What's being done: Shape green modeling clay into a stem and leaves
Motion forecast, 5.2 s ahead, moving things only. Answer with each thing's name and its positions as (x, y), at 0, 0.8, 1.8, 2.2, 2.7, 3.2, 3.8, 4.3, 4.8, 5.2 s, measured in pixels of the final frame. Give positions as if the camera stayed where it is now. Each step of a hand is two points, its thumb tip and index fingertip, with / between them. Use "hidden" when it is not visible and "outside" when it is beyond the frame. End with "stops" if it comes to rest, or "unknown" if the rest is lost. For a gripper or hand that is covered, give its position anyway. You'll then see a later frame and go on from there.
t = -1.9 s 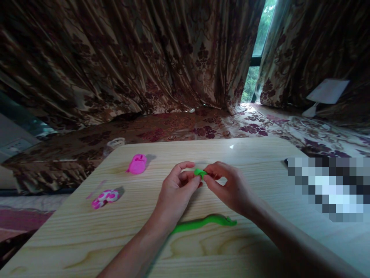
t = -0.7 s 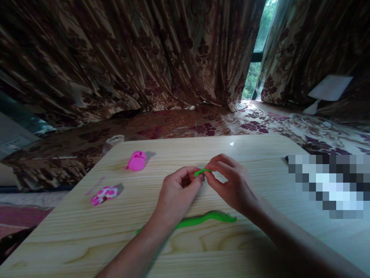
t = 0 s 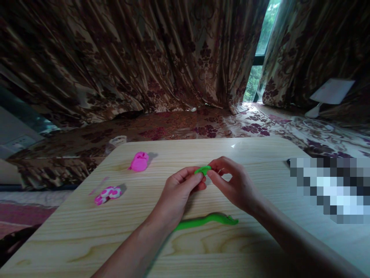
small flattened green clay piece: (203, 171) (215, 163) (206, 177) (206, 181) (206, 181) (207, 178) (204, 175) (205, 175) stops
left hand: (203, 174)/(206, 173) (218, 163)/(219, 164) (204, 177)/(207, 176) (203, 179)/(207, 179) (204, 179)/(206, 187) (203, 177)/(205, 180) (204, 177)/(207, 186) (206, 179)/(208, 185) (208, 180)/(212, 186) (208, 182)/(212, 188)
right hand: (212, 173)/(209, 170) (221, 160)/(217, 159) (209, 175)/(204, 174) (209, 176)/(204, 173) (209, 178)/(202, 174) (212, 173)/(207, 164) (210, 176)/(204, 175) (210, 175)/(204, 169) (210, 176)/(206, 177) (209, 177)/(204, 177)

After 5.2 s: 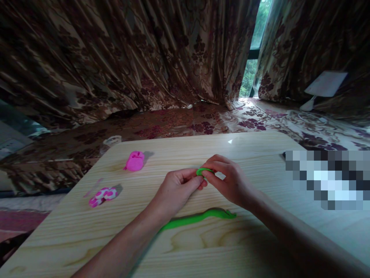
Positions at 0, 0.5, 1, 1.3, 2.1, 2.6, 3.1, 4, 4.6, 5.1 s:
small flattened green clay piece: (203, 170) (199, 169) (201, 173) (199, 173) (201, 173) (204, 178) (205, 178) (202, 172) stops
left hand: (205, 178)/(208, 184) (201, 175)/(204, 174) (202, 176)/(203, 179) (204, 179)/(204, 183) (201, 174)/(202, 173) (202, 174)/(203, 174) (200, 174)/(203, 175) (200, 173)/(200, 171) (204, 178)/(209, 182) (204, 173)/(207, 180)
right hand: (205, 173)/(200, 174) (208, 171)/(206, 173) (209, 170)/(206, 175) (206, 174)/(204, 174) (207, 173)/(202, 165) (207, 171)/(203, 171) (206, 172)/(202, 172) (207, 174)/(202, 171) (207, 173)/(204, 176) (207, 173)/(198, 164)

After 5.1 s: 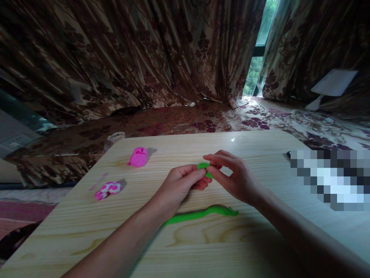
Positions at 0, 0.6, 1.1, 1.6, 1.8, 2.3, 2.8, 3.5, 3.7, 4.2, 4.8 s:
small flattened green clay piece: (204, 168) (206, 173) (206, 176) (202, 179) (203, 178) (202, 164) (203, 166) (203, 171) (203, 170) (199, 167) (200, 168)
left hand: (207, 170)/(210, 177) (206, 171)/(208, 171) (208, 173)/(210, 172) (207, 172)/(209, 171) (207, 173)/(209, 173) (203, 168)/(205, 165) (206, 172)/(208, 175) (207, 179)/(210, 187) (208, 177)/(214, 182) (205, 171)/(207, 175) (206, 171)/(209, 169)
right hand: (211, 170)/(202, 160) (213, 171)/(201, 160) (210, 169)/(206, 169) (211, 171)/(198, 166) (211, 172)/(197, 164) (210, 170)/(204, 160) (210, 169)/(207, 169) (208, 172)/(205, 172) (208, 172)/(204, 170) (211, 170)/(205, 168) (211, 168)/(208, 168)

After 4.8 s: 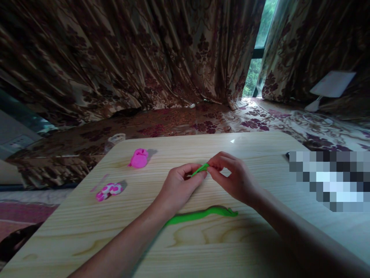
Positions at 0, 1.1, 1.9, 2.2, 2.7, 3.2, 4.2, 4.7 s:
small flattened green clay piece: (200, 169) (203, 176) (201, 168) (204, 170) (207, 174) (209, 180) (205, 168) (204, 167)
left hand: (206, 172)/(209, 170) (207, 172)/(209, 175) (204, 171)/(205, 173) (205, 172)/(207, 180) (206, 172)/(210, 180) (207, 176)/(207, 188) (205, 171)/(204, 171) (207, 175)/(208, 181)
right hand: (211, 170)/(208, 169) (212, 169)/(205, 167) (210, 170)/(208, 167) (209, 171)/(206, 169) (211, 171)/(201, 167) (211, 172)/(201, 169) (210, 170)/(208, 173) (209, 169)/(206, 169)

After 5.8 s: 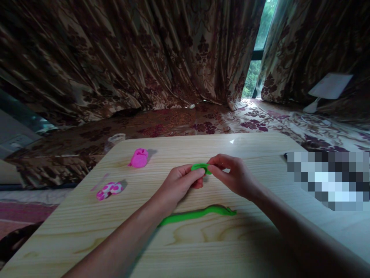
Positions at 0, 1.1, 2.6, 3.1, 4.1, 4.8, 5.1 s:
left hand: (204, 171)/(206, 181) (202, 175)/(205, 185) (207, 176)/(205, 185) (204, 175)/(204, 175) (204, 172)/(204, 170) (206, 174)/(207, 183) (205, 175)/(208, 184)

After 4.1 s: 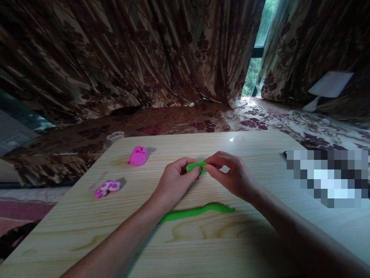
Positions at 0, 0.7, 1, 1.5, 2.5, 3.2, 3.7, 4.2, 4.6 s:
small flattened green clay piece: (197, 166) (199, 166) (199, 167) (200, 168) (206, 176) (202, 170) (206, 169) (203, 168) (201, 168)
left hand: (203, 170)/(202, 168) (204, 172)/(206, 181) (204, 172)/(206, 182) (205, 176)/(208, 185) (204, 174)/(205, 189) (207, 177)/(211, 183) (209, 180)/(212, 187) (205, 170)/(210, 177) (205, 171)/(208, 169)
right hand: (208, 168)/(205, 166) (208, 168)/(204, 169) (207, 169)/(203, 167) (206, 171)/(203, 169) (210, 170)/(197, 167) (207, 171)/(202, 169) (206, 172)/(200, 168) (209, 168)/(202, 166) (210, 168)/(206, 168)

